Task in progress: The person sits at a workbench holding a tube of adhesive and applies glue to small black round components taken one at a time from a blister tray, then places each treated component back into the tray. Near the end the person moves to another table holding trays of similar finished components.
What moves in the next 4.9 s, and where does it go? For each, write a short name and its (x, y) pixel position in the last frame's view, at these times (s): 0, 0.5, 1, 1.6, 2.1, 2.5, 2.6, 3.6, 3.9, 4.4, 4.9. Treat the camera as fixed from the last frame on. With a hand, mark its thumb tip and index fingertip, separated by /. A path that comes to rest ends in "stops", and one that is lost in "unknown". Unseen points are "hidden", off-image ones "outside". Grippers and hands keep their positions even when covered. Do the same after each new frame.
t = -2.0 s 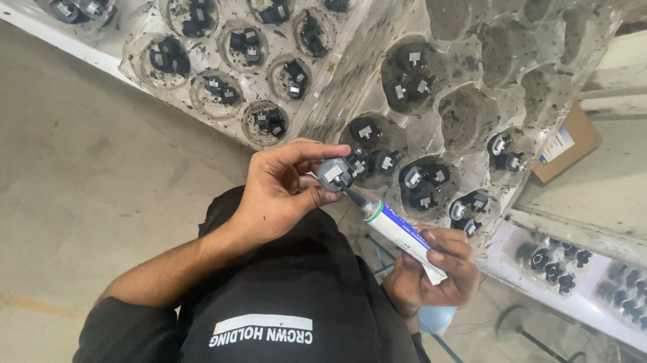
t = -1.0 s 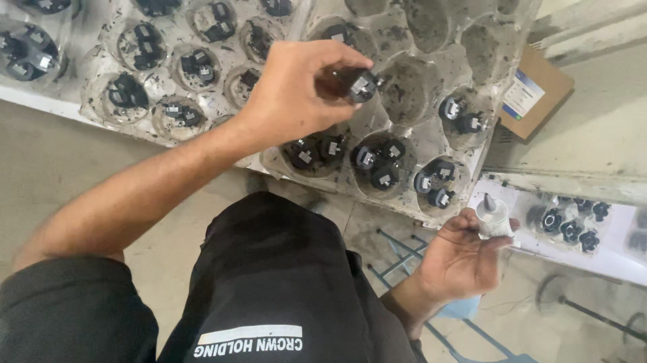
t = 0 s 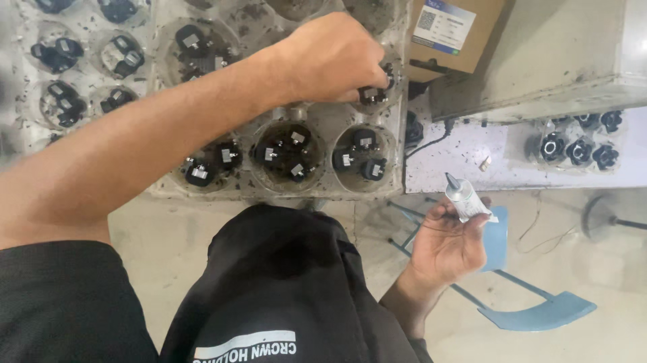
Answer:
white and blue adhesive tube: (466, 200) (457, 209) (458, 203) (464, 177) (462, 162) (481, 166) (479, 168) (399, 199) (402, 199) (401, 198) (413, 189)
small black round component: (372, 95) (365, 94) (426, 71) stops
small black round component: (160, 152) (160, 152) (160, 152) (160, 152) (180, 144) (148, 147) (157, 150) (282, 160) (291, 158) (285, 156) (300, 162)
left hand: (354, 94)/(367, 85) (339, 94)/(368, 94) (294, 74)/(314, 35) (133, 156)/(132, 150) (209, 140)/(205, 126) (200, 150)/(182, 132) (224, 159)/(197, 133) (312, 175)/(310, 136) (317, 176)/(315, 136) (317, 173)/(310, 134) (325, 180)/(321, 137)
right hand: (486, 221)/(485, 200) (474, 232)/(475, 213) (473, 227)/(478, 206) (479, 196)/(483, 177) (479, 179)/(480, 163) (487, 188)/(500, 166) (487, 191)/(507, 166) (411, 207)/(443, 214) (413, 209)/(445, 216) (414, 210)/(446, 214) (439, 199)/(468, 200)

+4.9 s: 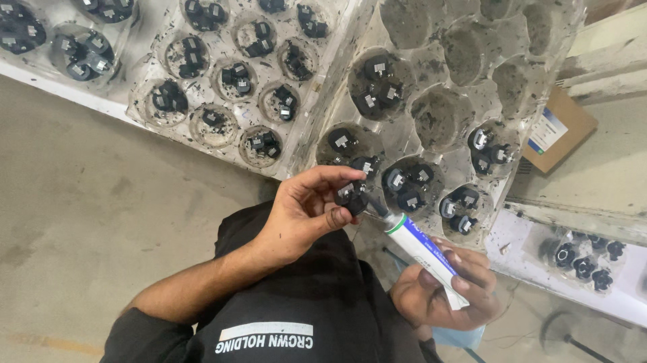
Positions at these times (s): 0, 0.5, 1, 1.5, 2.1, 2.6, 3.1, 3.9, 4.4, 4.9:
white and blue adhesive tube: (419, 249) (414, 251) (413, 255) (497, 275) (495, 255) (490, 230) (478, 248) (413, 257) stops
small black round component: (351, 196) (354, 207) (351, 209) (363, 134) (370, 86) (422, 103) stops
small black round component: (212, 119) (212, 119) (212, 119) (212, 119) (212, 119) (212, 119) (197, 124) (329, 188) (341, 189) (345, 190)
left hand: (348, 214)/(356, 176) (346, 224)/(363, 190) (334, 219)/(355, 194) (355, 151)/(356, 114) (339, 82)/(352, 77) (213, 44)/(197, 27) (212, 128)/(190, 113) (323, 199)/(331, 165) (333, 203)/(347, 169) (340, 206)/(350, 169)
right hand: (439, 265)/(463, 274) (435, 262)/(455, 277) (432, 267)/(451, 284) (511, 299)/(545, 305) (512, 283)/(525, 274) (504, 253)/(511, 240) (498, 272)/(496, 261) (424, 277)/(464, 281) (434, 265)/(460, 275) (429, 267)/(421, 291)

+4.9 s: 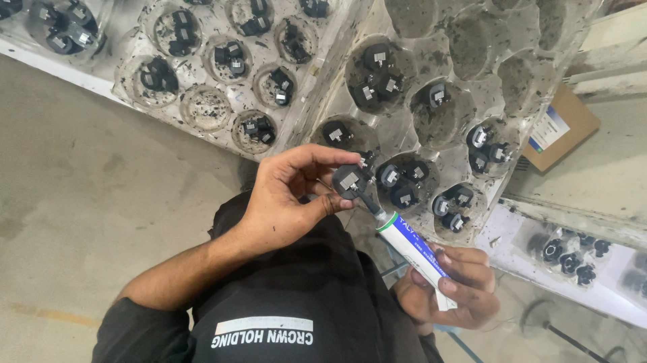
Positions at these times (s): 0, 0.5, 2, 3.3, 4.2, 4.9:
white and blue adhesive tube: (411, 248) (413, 248) (496, 269) (483, 273) (440, 239) (387, 240)
small black round component: (349, 182) (345, 181) (374, 137) (471, 130) stops
small black round component: (222, 55) (222, 55) hidden hidden (239, 62) (327, 166)
left hand: (343, 197)/(354, 159) (345, 201)/(349, 158) (352, 154)/(366, 123) unknown
right hand: (428, 262)/(419, 285) (434, 259)/(456, 278) (504, 289)/(542, 295) (489, 300)/(517, 294) (448, 269)/(468, 256) (393, 255)/(425, 269)

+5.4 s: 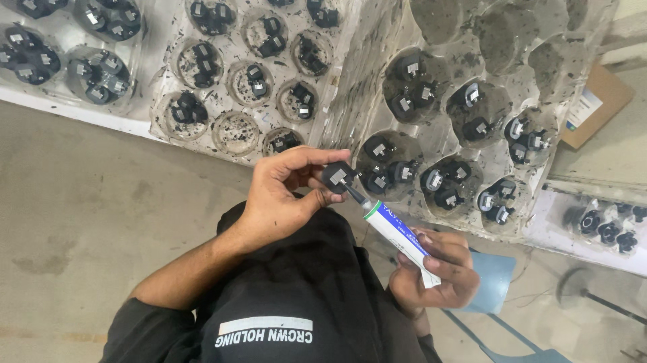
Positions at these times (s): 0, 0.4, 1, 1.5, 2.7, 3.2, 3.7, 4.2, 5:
white and blue adhesive tube: (398, 235) (399, 234) (394, 232) (410, 232) (496, 263) (515, 263) (520, 237) (513, 232) (475, 232)
small black round component: (338, 176) (339, 174) (338, 174) (346, 184) (390, 116) (415, 100) (386, 86) (388, 84) (463, 125)
left hand: (328, 190)/(345, 155) (335, 190)/(348, 152) (341, 192)/(348, 154) (341, 198)/(352, 166) (381, 138)/(391, 99) (400, 112)/(395, 84) (370, 109)/(351, 69) (378, 105)/(354, 65) (176, 114)/(171, 95)
right hand: (402, 239)/(434, 258) (403, 238)/(434, 257) (399, 238)/(430, 255) (419, 240)/(446, 257) (501, 281)/(523, 297) (516, 284)/(538, 305) (526, 260)/(549, 274) (522, 258)/(544, 269) (491, 253)/(522, 243)

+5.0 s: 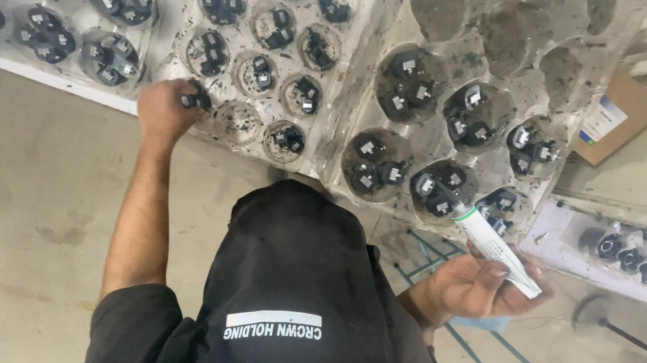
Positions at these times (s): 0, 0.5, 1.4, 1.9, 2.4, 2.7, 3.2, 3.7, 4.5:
white and blue adhesive tube: (490, 245) (476, 232) (419, 235) (410, 240) (411, 241) (410, 242) (429, 243) (417, 244) (471, 257)
small black round component: (192, 100) (214, 102) (348, 169) (349, 179) (350, 178) (346, 175) (353, 186) (356, 192) hidden
left hand: (202, 103)/(199, 84) (228, 104)/(216, 90) (344, 184)/(356, 149) (341, 190)/(357, 159) (342, 190)/(357, 159) (342, 189)/(354, 157) (349, 200)/(362, 167) (346, 206)/(368, 181) unknown
right hand: (505, 268)/(539, 261) (495, 256)/(524, 244) (426, 252)/(464, 263) (415, 243)/(449, 268) (422, 243)/(448, 268) (420, 243)/(447, 269) (440, 254)/(468, 274) (428, 250)/(454, 275) (478, 275)/(507, 295)

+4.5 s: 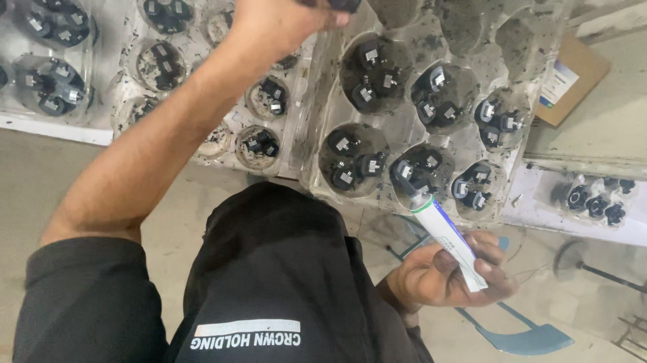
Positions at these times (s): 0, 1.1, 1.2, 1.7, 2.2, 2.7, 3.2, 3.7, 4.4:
white and blue adhesive tube: (445, 235) (418, 218) (415, 219) (426, 212) (428, 212) (398, 231) (393, 226) (395, 228) (396, 223)
small black round component: (127, 128) (127, 128) (127, 128) (129, 138) (271, 175) (299, 185) (291, 182) (297, 185) (296, 185)
right hand: (453, 252)/(483, 265) (432, 234)/(464, 236) (426, 235)/(459, 236) (442, 228)/(470, 213) (434, 239)/(466, 228) (408, 249)/(445, 248) (411, 230)/(436, 246) (407, 229)/(440, 247) (411, 225)/(440, 243)

